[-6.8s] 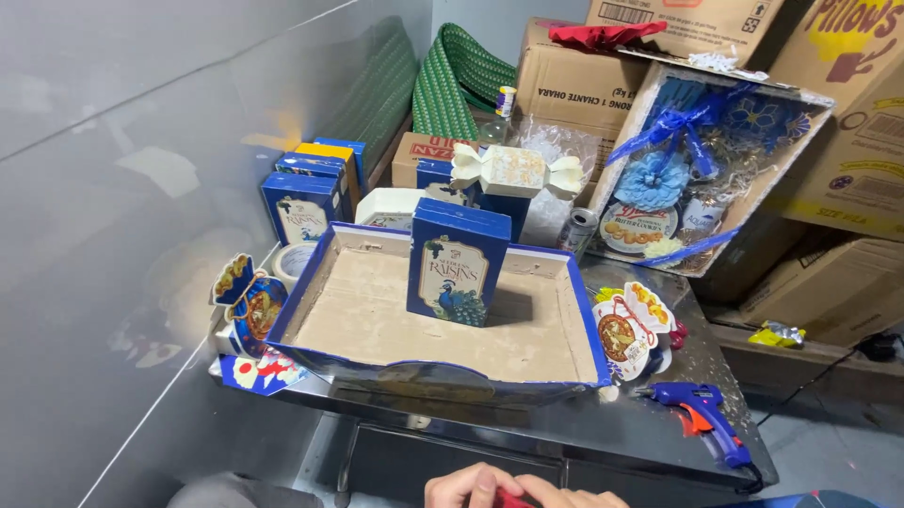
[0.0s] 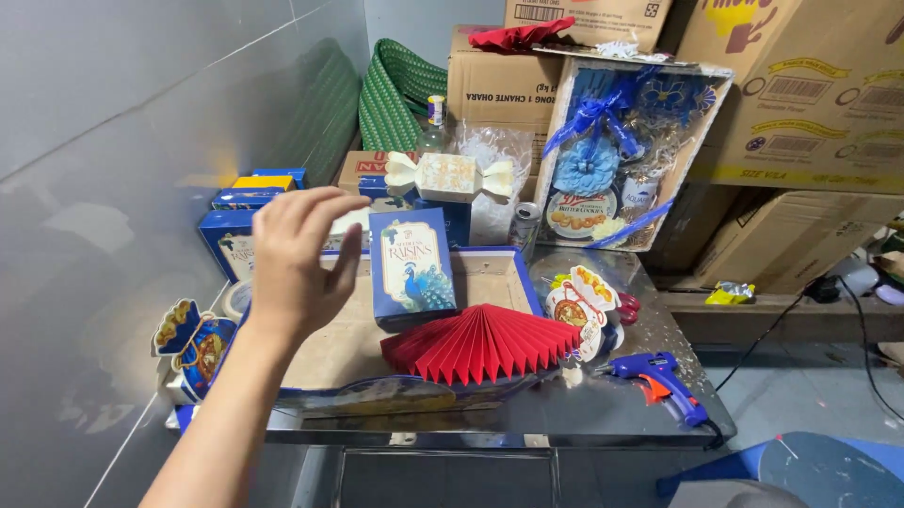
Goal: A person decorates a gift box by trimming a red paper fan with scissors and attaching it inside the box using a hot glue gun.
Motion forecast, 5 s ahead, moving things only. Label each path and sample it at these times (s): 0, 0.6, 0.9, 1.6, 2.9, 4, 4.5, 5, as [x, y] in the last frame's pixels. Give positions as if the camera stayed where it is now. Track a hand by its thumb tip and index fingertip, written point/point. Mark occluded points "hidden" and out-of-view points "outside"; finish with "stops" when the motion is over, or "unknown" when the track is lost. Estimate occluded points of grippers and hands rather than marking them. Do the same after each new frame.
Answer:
red pleated paper fan: [480, 343] [480, 343] [480, 343] [585, 490] [478, 493] [478, 475] [478, 479] [480, 488]
left hand: [348, 230]/[361, 203] [403, 263]/[409, 248] [485, 417]/[497, 331] outside outside outside/[479, 445] [499, 507]/[489, 475] outside/[490, 485]

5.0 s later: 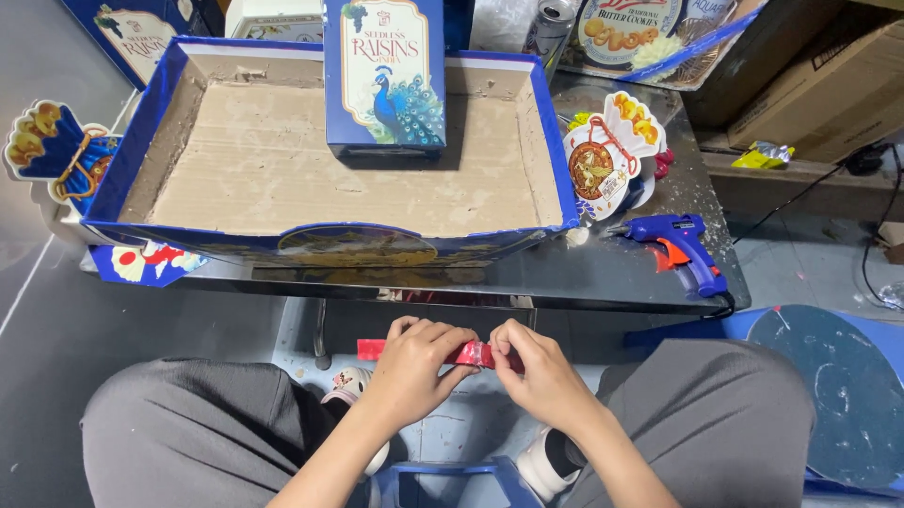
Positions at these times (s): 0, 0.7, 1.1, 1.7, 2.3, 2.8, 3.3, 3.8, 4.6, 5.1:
red pleated paper fan: [463, 354] [439, 341] [422, 349] [453, 397] [449, 421] [452, 411] [452, 397] [478, 355] [468, 345] [470, 345]
left hand: [478, 368]/[473, 342] [448, 356]/[445, 330] [430, 364]/[427, 338] [465, 375]/[460, 361] [475, 376]/[440, 394] [475, 367]/[455, 385] [467, 379]/[440, 387] [494, 372]/[483, 340] [486, 358]/[489, 324] [490, 354]/[489, 330]
right hand: [495, 355]/[510, 359] [558, 337]/[555, 335] [546, 330]/[563, 335] [480, 357]/[478, 340] [478, 361]/[491, 366] [482, 359]/[490, 366] [485, 371]/[494, 376] [542, 314]/[555, 322] [495, 354]/[515, 361] [495, 357]/[520, 364]

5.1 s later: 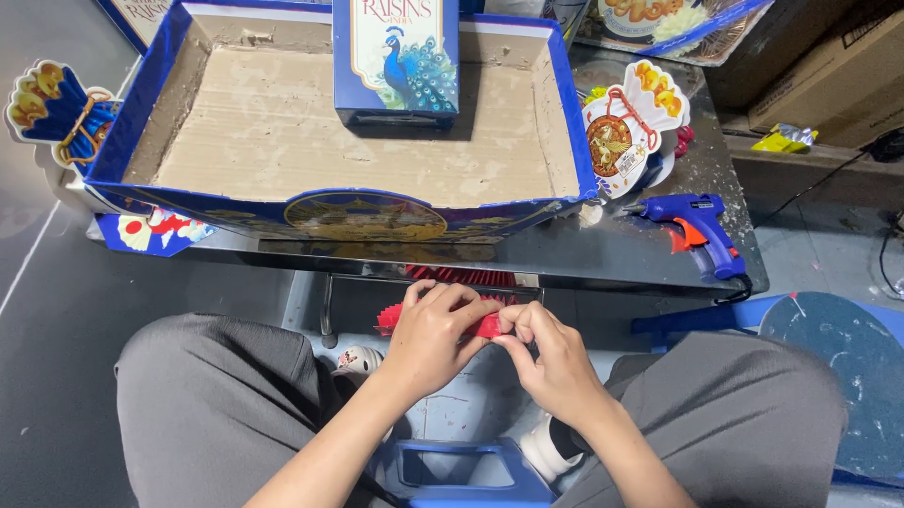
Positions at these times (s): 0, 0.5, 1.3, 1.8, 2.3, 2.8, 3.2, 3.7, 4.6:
right hand: [502, 336]/[529, 343] [501, 338]/[531, 347] [495, 340]/[514, 350] [495, 336]/[517, 345] [498, 341]/[516, 354] [498, 344]/[517, 358] [498, 343]/[527, 362] [500, 340]/[529, 365] [501, 344]/[524, 356]

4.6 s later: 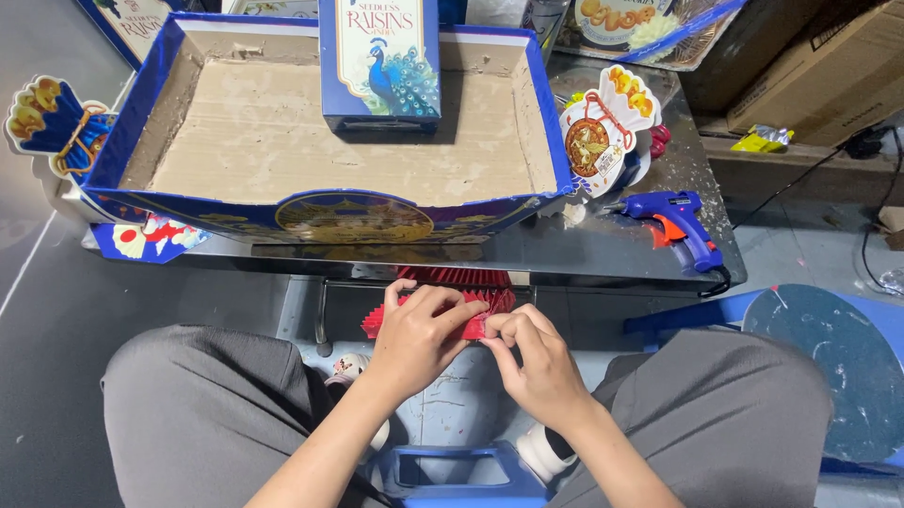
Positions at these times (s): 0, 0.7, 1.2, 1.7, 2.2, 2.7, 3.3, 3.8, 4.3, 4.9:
red pleated paper fan: [466, 316] [469, 322] [456, 304] [465, 315] [463, 329] [464, 333] [465, 333] [463, 324] [465, 326] [446, 331]
left hand: [476, 330]/[481, 307] [487, 335]/[494, 309] [464, 325]/[465, 290] [467, 331]/[471, 300] [469, 344]/[478, 311] [469, 347]/[474, 318] [469, 347]/[474, 319] [473, 340]/[476, 309] [471, 341]/[476, 310] [464, 344]/[462, 316]
right hand: [489, 339]/[511, 349] [489, 338]/[509, 360] [500, 331]/[512, 351] [486, 340]/[497, 334] [487, 340]/[494, 336] [482, 343]/[500, 352] [485, 342]/[506, 353] [488, 334]/[512, 350] [486, 336]/[501, 350] [572, 283]/[592, 293]

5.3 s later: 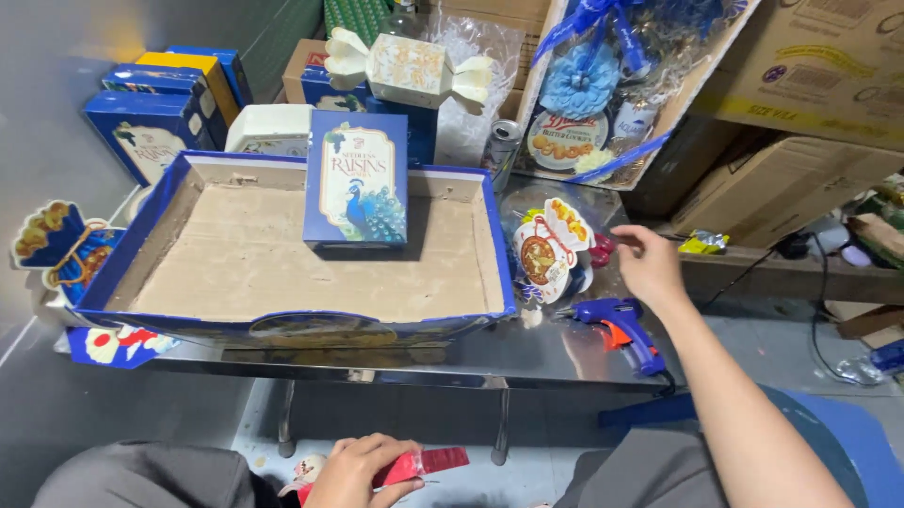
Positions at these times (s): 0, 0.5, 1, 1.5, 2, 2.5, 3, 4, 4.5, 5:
red pleated paper fan: [410, 464] [415, 475] [414, 467] [419, 445] [427, 439] [408, 410] [391, 436] [433, 443] [432, 462] [422, 470]
red-handled scissors: [602, 250] [610, 257] [617, 264] [639, 290] [575, 370] [475, 448] [474, 477] [466, 460] [465, 475] [457, 482]
left hand: [422, 482]/[419, 446] [429, 490]/[427, 455] [426, 487]/[420, 448] [427, 463]/[421, 432] [437, 458]/[430, 427] [414, 427]/[406, 398] [422, 444]/[418, 419] [434, 446]/[445, 456] [425, 473]/[442, 475] [430, 472]/[438, 484]
right hand: [623, 246]/[610, 233] [598, 258]/[592, 254] [625, 272]/[624, 265] [634, 350]/[626, 304] [543, 409]/[547, 370] [493, 494]/[480, 455] outside/[476, 479] outside/[466, 478] outside/[461, 488] outside/[451, 491]

